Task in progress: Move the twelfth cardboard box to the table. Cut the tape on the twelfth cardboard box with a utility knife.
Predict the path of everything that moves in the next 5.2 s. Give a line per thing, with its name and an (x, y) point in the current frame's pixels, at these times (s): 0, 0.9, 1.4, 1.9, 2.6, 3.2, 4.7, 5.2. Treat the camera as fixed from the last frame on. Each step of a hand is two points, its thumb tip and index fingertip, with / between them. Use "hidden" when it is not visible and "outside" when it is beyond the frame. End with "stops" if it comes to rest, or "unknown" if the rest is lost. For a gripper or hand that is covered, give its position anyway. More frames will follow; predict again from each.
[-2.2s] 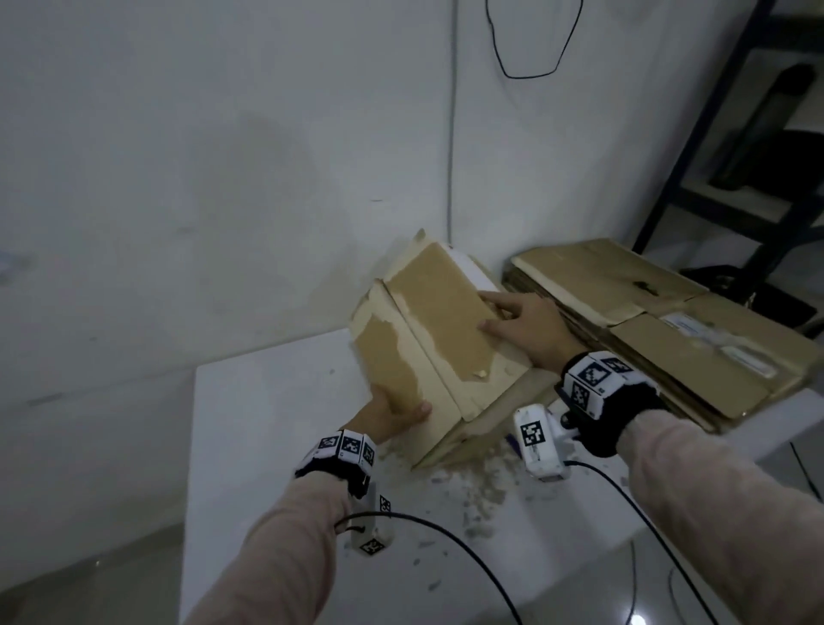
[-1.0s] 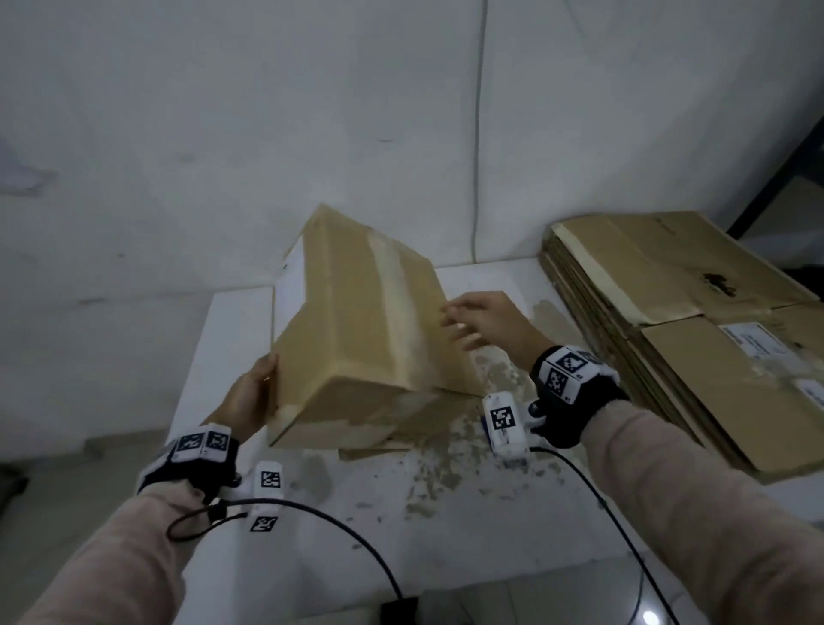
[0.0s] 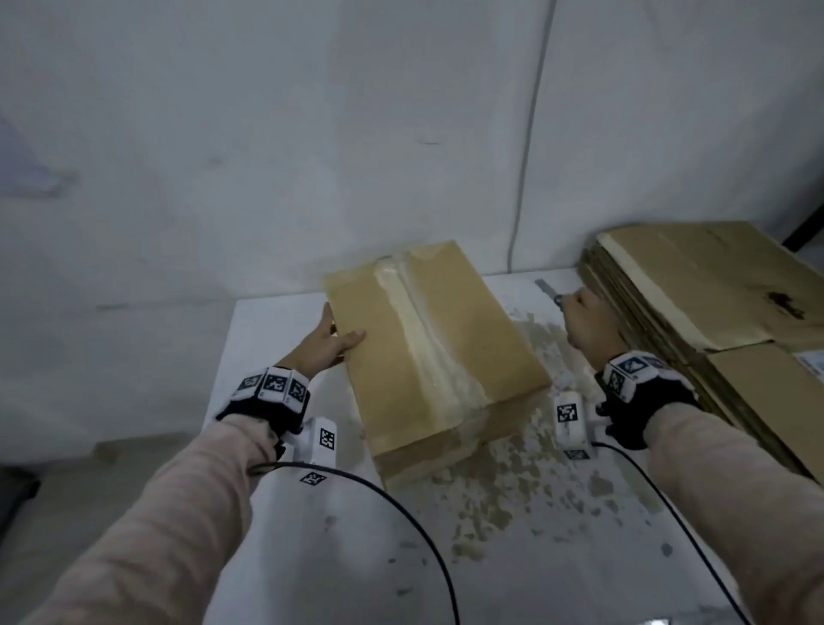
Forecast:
brown cardboard box with white labels: (435, 358) (417, 350) (416, 351) (417, 353) (417, 348) (418, 347) (423, 345) (424, 349)
blue utility knife: (555, 296) (393, 248) (393, 252) (393, 261) (398, 269) (396, 255) (413, 299) (425, 325)
left hand: (368, 328)/(347, 298) (377, 292)/(357, 264) (376, 291)/(357, 264) (376, 291)/(358, 264) (379, 297)/(387, 292) (384, 278)/(388, 273) (397, 318)/(396, 310) (395, 316)/(397, 300)
right hand: (562, 297)/(570, 314) (410, 269)/(414, 264) (409, 274)/(412, 268) (407, 280)/(409, 271) (412, 289)/(417, 292) (409, 274)/(417, 270) (423, 314)/(430, 304) (437, 336)/(442, 340)

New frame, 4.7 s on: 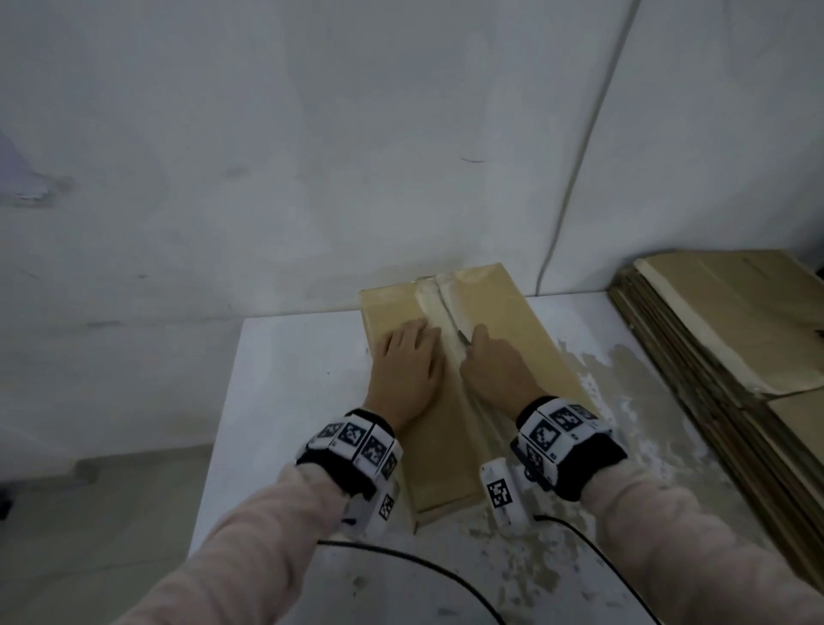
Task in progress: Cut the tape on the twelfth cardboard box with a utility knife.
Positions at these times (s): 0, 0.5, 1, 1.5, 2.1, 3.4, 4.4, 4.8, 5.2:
brown cardboard box with white labels: (466, 387) (467, 390) (466, 386) (469, 390) (480, 399) (484, 399) (505, 431) (511, 446) (513, 448)
blue utility knife: (465, 340) (479, 368) (487, 383) (497, 400) (506, 416) hidden (558, 483) (576, 499) (554, 541)
left hand: (439, 356)/(433, 344) (437, 354)/(435, 333) (437, 350)/(436, 330) (438, 350)/(437, 329) (466, 409)/(450, 376) (465, 401)/(449, 371) (502, 506)/(471, 432) (485, 508)/(448, 488) (498, 515)/(463, 489)
right hand: (468, 353)/(473, 340) (486, 379)/(489, 382) (472, 365)/(485, 377) (505, 402)/(520, 418) (513, 431)/(520, 439) (526, 452)/(552, 468) (564, 491)/(587, 508) (605, 505)/(596, 520) (562, 549)/(541, 532)

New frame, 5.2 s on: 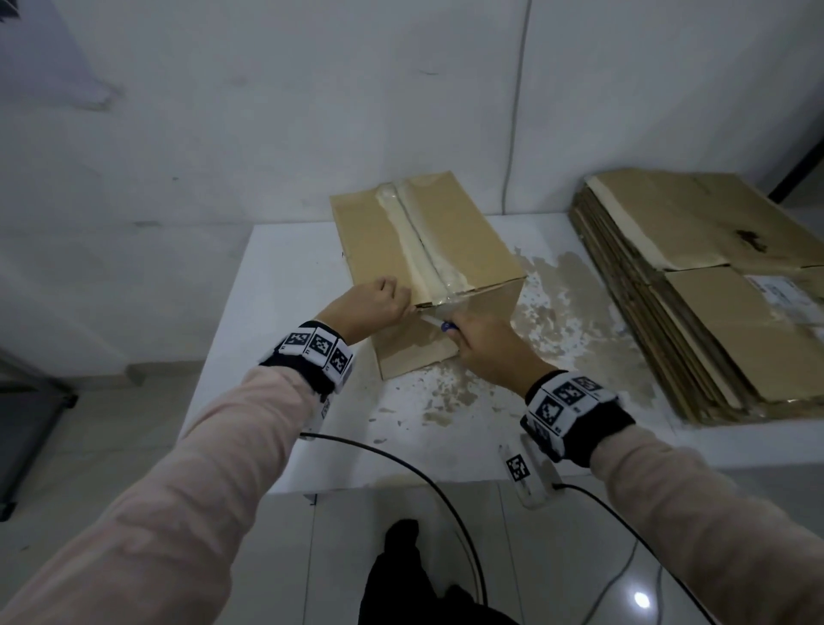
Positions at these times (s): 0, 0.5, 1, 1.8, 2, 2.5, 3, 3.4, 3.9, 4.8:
blue utility knife: (447, 326) (457, 305) (471, 305) (476, 263) (437, 299) (515, 234) (477, 269) (523, 304) (478, 341) (465, 333)
left hand: (409, 308)/(392, 303) (413, 313)/(397, 305) (417, 298)/(417, 272) (384, 311)/(379, 302) (300, 283)/(342, 253) (433, 342)/(442, 310) (420, 291)/(406, 281) (459, 330)/(438, 315) (428, 328)/(418, 320) (404, 344)/(423, 323)
right hand: (449, 327)/(441, 324) (465, 314)/(465, 311) (473, 314)/(485, 322) (477, 266)/(481, 254) (445, 302)/(459, 312) (512, 237)/(507, 232) (468, 270)/(475, 302) (521, 293)/(519, 318) (475, 342)/(486, 352) (467, 336)/(476, 343)

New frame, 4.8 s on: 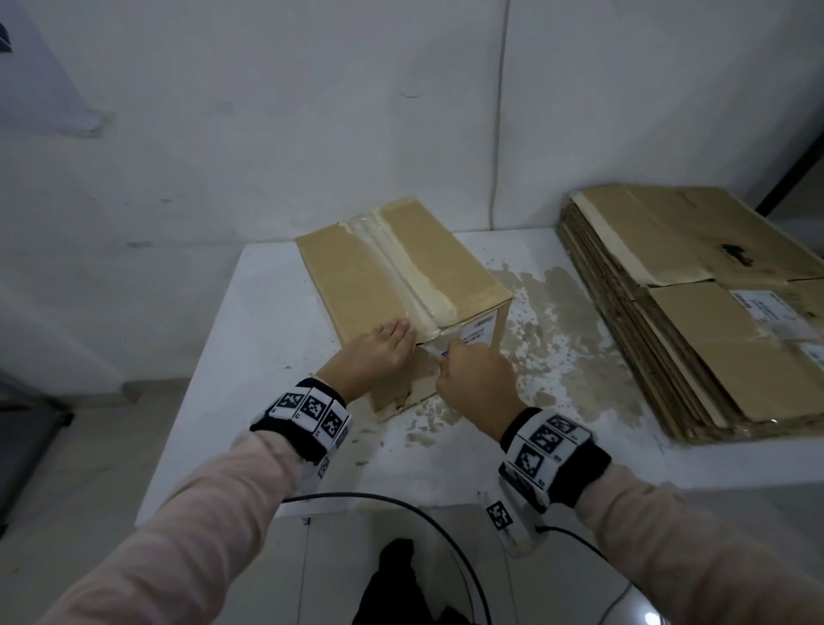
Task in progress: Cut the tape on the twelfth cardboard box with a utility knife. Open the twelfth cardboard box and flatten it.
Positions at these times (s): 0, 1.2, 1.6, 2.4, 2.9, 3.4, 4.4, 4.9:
blue utility knife: (442, 354) (467, 347) (462, 353) (470, 355) (539, 394) stops
left hand: (383, 365)/(402, 343) (393, 362)/(403, 343) (390, 362)/(404, 342) (406, 349)/(410, 335) (409, 345)/(411, 338) (397, 347)/(404, 332) (249, 345)/(237, 317) (262, 342)/(264, 354)
right hand: (444, 357)/(453, 364) (472, 346)/(474, 354) (464, 352)/(466, 360) (465, 342)/(472, 362) (535, 352)/(547, 357) (438, 343)/(433, 297) (542, 327)/(576, 300) (403, 301)/(415, 285)

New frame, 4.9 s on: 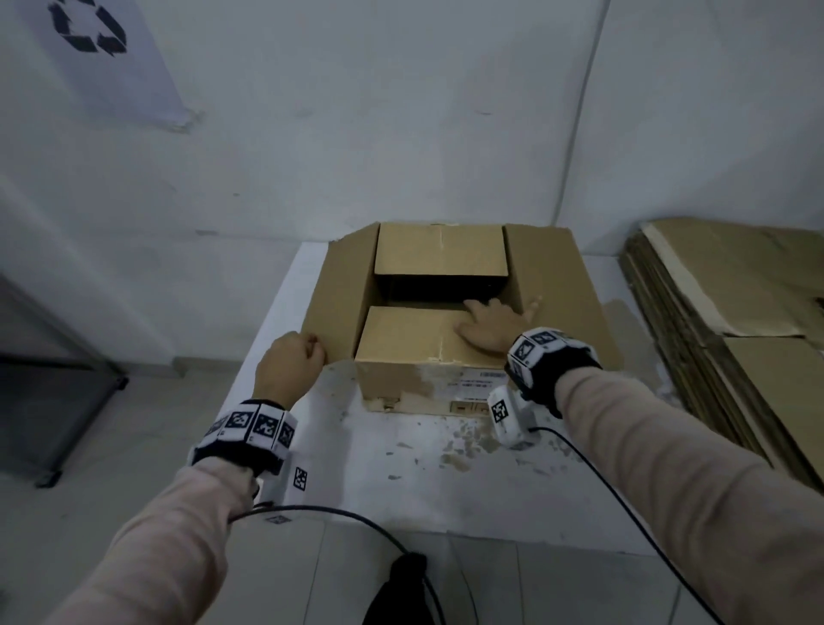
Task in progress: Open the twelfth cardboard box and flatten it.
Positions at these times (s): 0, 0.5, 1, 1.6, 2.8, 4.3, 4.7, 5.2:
brown cardboard box with white labels: (440, 316) (441, 330) (437, 332) (446, 303) (450, 326) (431, 331) (427, 333) (429, 338)
left hand: (314, 344)/(313, 355) (367, 359)/(353, 371) (366, 372)/(369, 359) (368, 305)/(373, 261) (374, 287)/(380, 282) (375, 346)/(339, 287) (362, 344)/(317, 285) (439, 327)/(348, 265)
right hand: (455, 320)/(468, 304) (475, 267)/(482, 288) (449, 264)/(449, 241) (443, 219)/(438, 215) (538, 289)/(548, 266) (525, 290)/(533, 312) (518, 317)/(530, 310) (452, 247)/(440, 253)

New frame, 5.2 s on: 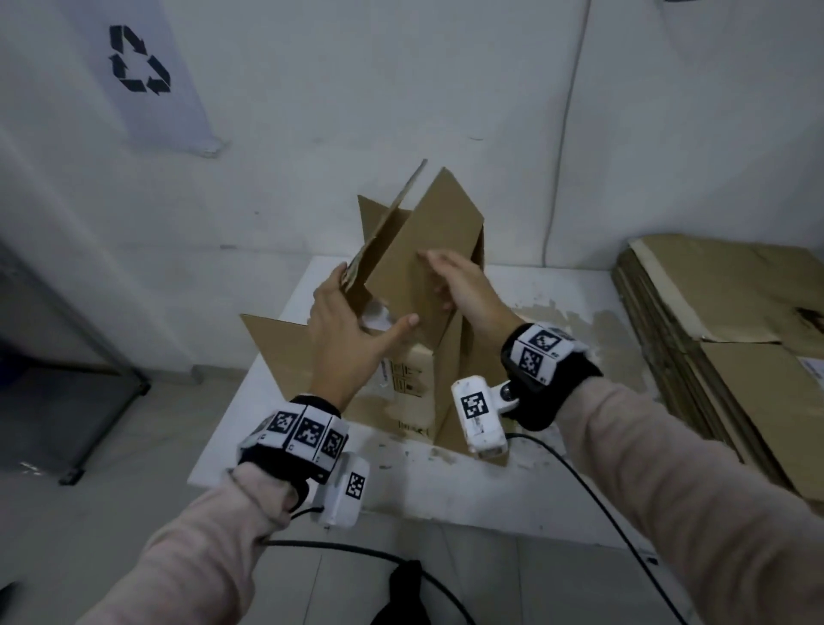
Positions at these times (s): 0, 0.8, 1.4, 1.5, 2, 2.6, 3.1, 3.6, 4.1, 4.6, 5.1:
brown cardboard box with white labels: (412, 329) (433, 336) (442, 374) (440, 377) (433, 387) (432, 375) (441, 379) (436, 373) (436, 382) (466, 390) (747, 354)
left hand: (418, 316)/(343, 264) (402, 294)/(393, 264) (361, 320)/(357, 317) (359, 332)/(355, 320) (410, 304)/(402, 292) (427, 313)/(424, 303) (412, 326)/(412, 308) (401, 409)/(396, 378) (345, 442)/(312, 419) (358, 382)/(347, 402) (572, 341)/(554, 356)
right hand: (433, 250)/(425, 257) (470, 387)/(470, 400) (508, 389)/(514, 382) (505, 387)/(514, 375) (462, 311)/(478, 294) (457, 300)/(475, 296) (474, 346)/(485, 335) (448, 426)/(452, 404) (500, 468)/(554, 434) (595, 438)/(607, 455) outside

